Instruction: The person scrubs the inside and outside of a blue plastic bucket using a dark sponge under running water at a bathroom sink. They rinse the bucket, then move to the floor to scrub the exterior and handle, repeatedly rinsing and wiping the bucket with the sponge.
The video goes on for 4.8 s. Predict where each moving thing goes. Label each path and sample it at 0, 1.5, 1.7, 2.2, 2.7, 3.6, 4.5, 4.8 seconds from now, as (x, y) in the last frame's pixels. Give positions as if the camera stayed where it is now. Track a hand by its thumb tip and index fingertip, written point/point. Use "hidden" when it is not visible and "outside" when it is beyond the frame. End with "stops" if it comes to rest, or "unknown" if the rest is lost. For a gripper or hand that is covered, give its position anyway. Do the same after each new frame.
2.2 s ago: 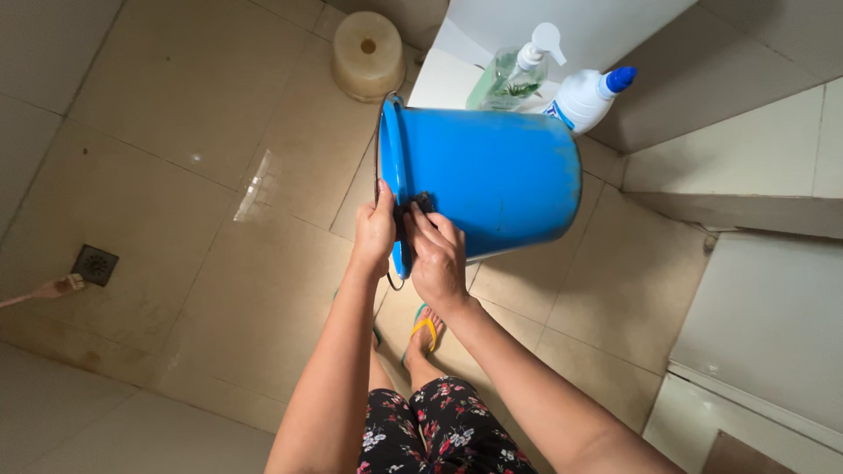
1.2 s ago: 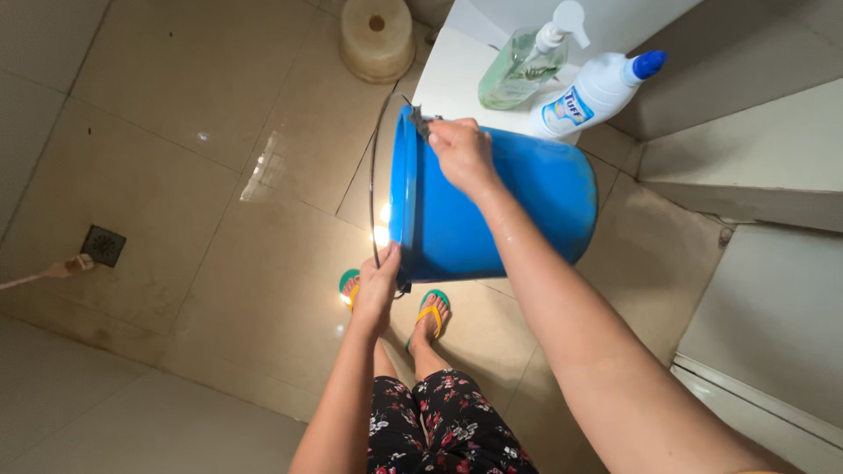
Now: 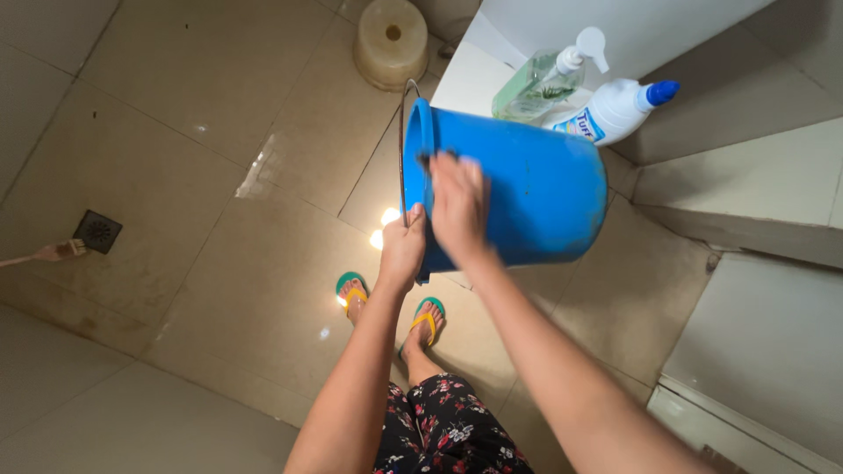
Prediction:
blue plastic bucket: (507, 188) (502, 230) (500, 234) (508, 227) (493, 217) (493, 195) (490, 186) (489, 194)
dark scouring sponge: (432, 162) (438, 191) (446, 223) (447, 219) (577, 186) (523, 184) (404, 191) (410, 201)
left hand: (420, 206)/(427, 231) (388, 191)/(415, 225) (387, 184)/(414, 220) (400, 190)/(428, 225) (363, 185)/(414, 210) (412, 240)/(416, 263) (403, 239)/(413, 261) (404, 233)/(416, 260)
right hand: (435, 174)/(431, 158) (432, 206)/(427, 209) (438, 239)/(433, 218) (452, 226)/(447, 216) (557, 202)/(557, 183) (515, 211)/(520, 185) (417, 192)/(416, 193) (420, 204)/(420, 200)

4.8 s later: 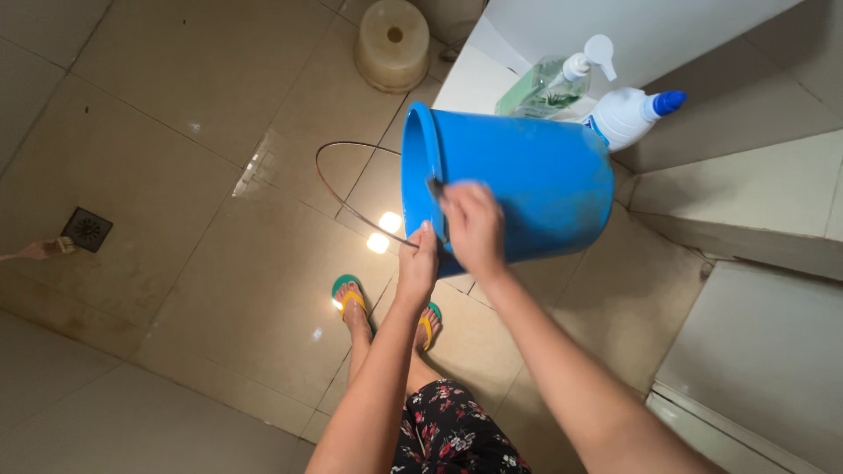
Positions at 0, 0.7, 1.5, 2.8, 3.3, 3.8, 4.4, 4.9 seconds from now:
blue plastic bucket: (508, 187) (517, 185) (516, 183) (511, 209) (509, 215) (524, 212) (523, 210) (515, 206)
dark scouring sponge: (436, 190) (446, 156) (454, 198) (585, 184) (556, 198) (487, 206) (495, 230) (591, 201)
left hand: (426, 225)/(436, 251) (432, 225)/(444, 248) (432, 213)/(443, 239) (429, 201)/(439, 234) (428, 208)/(442, 232) (434, 201)/(444, 231) (434, 198)/(442, 227) (427, 200)/(440, 232)
right hand: (446, 193)/(445, 189) (452, 165)/(451, 165) (457, 226)/(456, 217) (571, 195)/(568, 191) (547, 206)/(543, 200) (500, 231)/(491, 221) (489, 229)/(480, 221) (576, 222)/(573, 213)

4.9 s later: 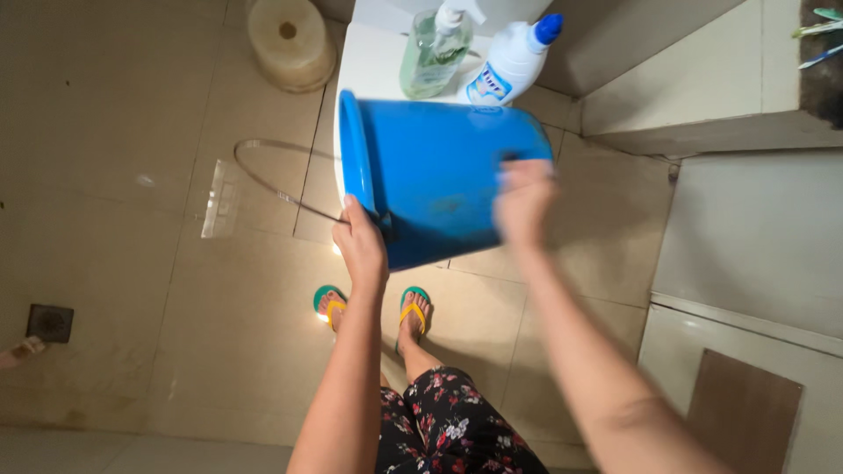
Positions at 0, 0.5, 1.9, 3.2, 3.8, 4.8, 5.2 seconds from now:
blue plastic bucket: (444, 178) (444, 179) (444, 185) (423, 196) (395, 215) (398, 158) (405, 162)
dark scouring sponge: (508, 161) (481, 182) (610, 109) outside stops
blue water dipper: hidden hidden outside outside outside (613, 97) (691, 96)
left hand: (347, 196)/(372, 224) (360, 189)/(381, 221) (372, 187)/(356, 184) (383, 182)/(348, 199) (467, 229)/(417, 220) (416, 148)/(398, 115) (453, 173)/(405, 120)
right hand: (513, 178)/(507, 168) (484, 190)/(480, 191) (611, 103)/(603, 96) outside outside (656, 203)/(625, 202) (699, 125)/(682, 127)

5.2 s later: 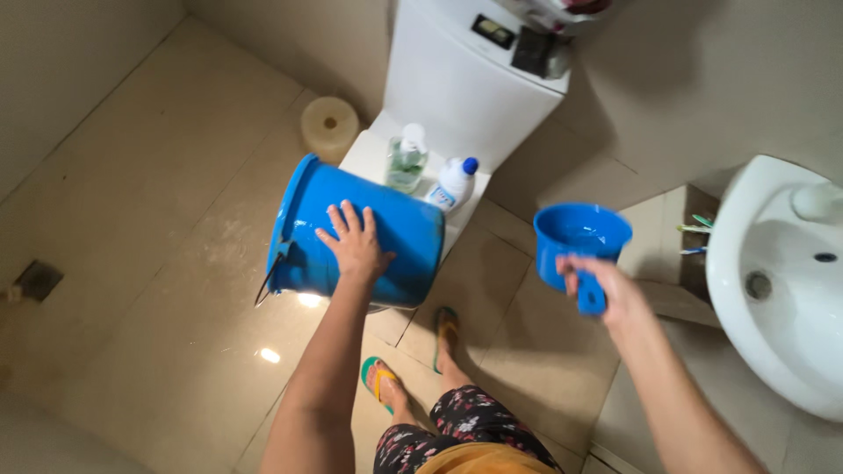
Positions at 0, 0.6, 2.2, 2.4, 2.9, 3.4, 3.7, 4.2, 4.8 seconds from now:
blue plastic bucket: (358, 237) (359, 234) (356, 229) (358, 228) (367, 223) (367, 221) (369, 223) (370, 228) (364, 239)
dark scouring sponge: (532, 51) (532, 51) (532, 51) (532, 51) (532, 51) (532, 51) (532, 51) (544, 61) (487, 171)
blue water dipper: (581, 245) (591, 148) (785, 298) (784, 303) (784, 303) (784, 303) (784, 303) hidden hidden
white Tuff cleaner bottle with blue cap: (452, 186) (452, 186) (452, 186) (452, 186) (482, 163) (499, 158) (500, 158) (478, 161) (478, 161)
left hand: (394, 257)/(366, 207) (391, 259)/(363, 209) (316, 245)/(261, 215) (316, 250)/(262, 221) (327, 252)/(271, 224) (328, 252)/(273, 224) (329, 253)/(274, 225) (309, 268)/(281, 230) (321, 261)/(293, 244)
right hand: (572, 256)/(563, 258) (594, 177)/(577, 178) (775, 291)/(801, 297) (565, 204)/(592, 174) (501, 158)/(506, 143) (507, 163)/(513, 138) (505, 164)/(516, 136) (552, 75)/(573, 75) (493, 169)/(508, 159)

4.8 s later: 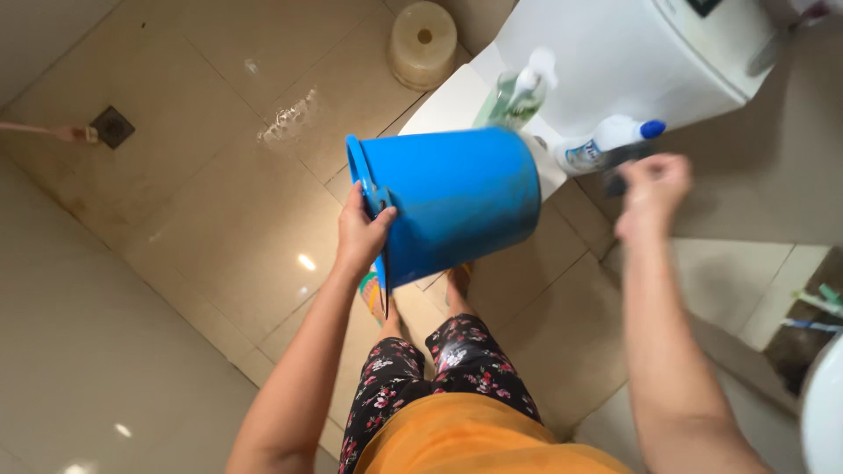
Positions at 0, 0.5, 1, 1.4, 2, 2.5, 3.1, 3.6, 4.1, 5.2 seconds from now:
blue plastic bucket: (445, 200) (434, 194) (425, 193) (429, 193) (426, 193) (430, 191) (437, 183) (444, 183) stops
dark scouring sponge: (624, 169) (413, 186) (401, 186) (393, 200) (488, 172) (387, 162) (396, 188) (419, 169) (403, 186) (536, 125)
left hand: (393, 213)/(366, 183) (381, 222)/(341, 178) (380, 223)/(340, 175) (378, 225)/(342, 180) (388, 226)/(349, 176) (386, 215)/(342, 158) (392, 224)/(352, 165) (398, 194)/(364, 158) (392, 197)/(367, 162) (388, 205)/(361, 167)
right hand: (626, 163)/(651, 157) (409, 210)/(414, 200) (413, 200)/(414, 196) (411, 209)/(414, 213) (484, 170)/(488, 172) (411, 177)/(407, 168) (401, 181)/(393, 177) (422, 184)/(427, 176) (419, 187)/(424, 192) (531, 147)/(531, 150)

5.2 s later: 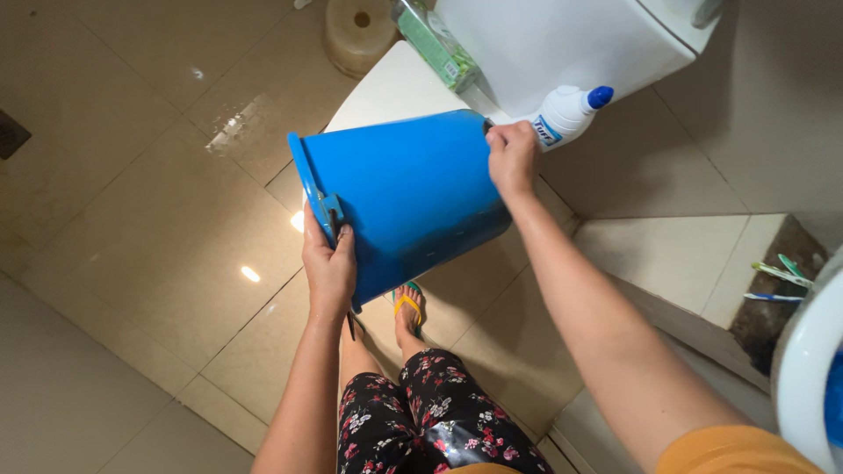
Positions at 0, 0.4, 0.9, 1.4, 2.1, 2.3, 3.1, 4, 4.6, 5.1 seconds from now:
blue plastic bucket: (406, 200) (407, 197) (419, 203) (382, 182) (383, 193) (381, 191) (388, 194) (392, 152) (394, 158) (398, 171)
dark scouring sponge: (490, 128) (491, 136) (494, 163) (460, 199) (460, 162) (468, 201) (440, 171) (462, 176) (497, 115) (442, 127)
left hand: (348, 229)/(313, 192) (349, 230)/(313, 193) (363, 257)/(333, 225) (433, 241)/(417, 152) (427, 265)/(414, 177) (428, 265)/(411, 181) (436, 263)/(416, 199) (313, 104)/(302, 116) (317, 139)/(311, 166) (319, 164)/(311, 186)
right hand: (489, 148)/(489, 152) (488, 141)/(488, 143) (499, 168)/(500, 163) (457, 217)/(457, 208) (465, 177)/(465, 176) (474, 190)/(472, 192) (448, 165)/(446, 160) (472, 179)/(469, 172) (489, 131)/(486, 131) (459, 133)/(453, 132)

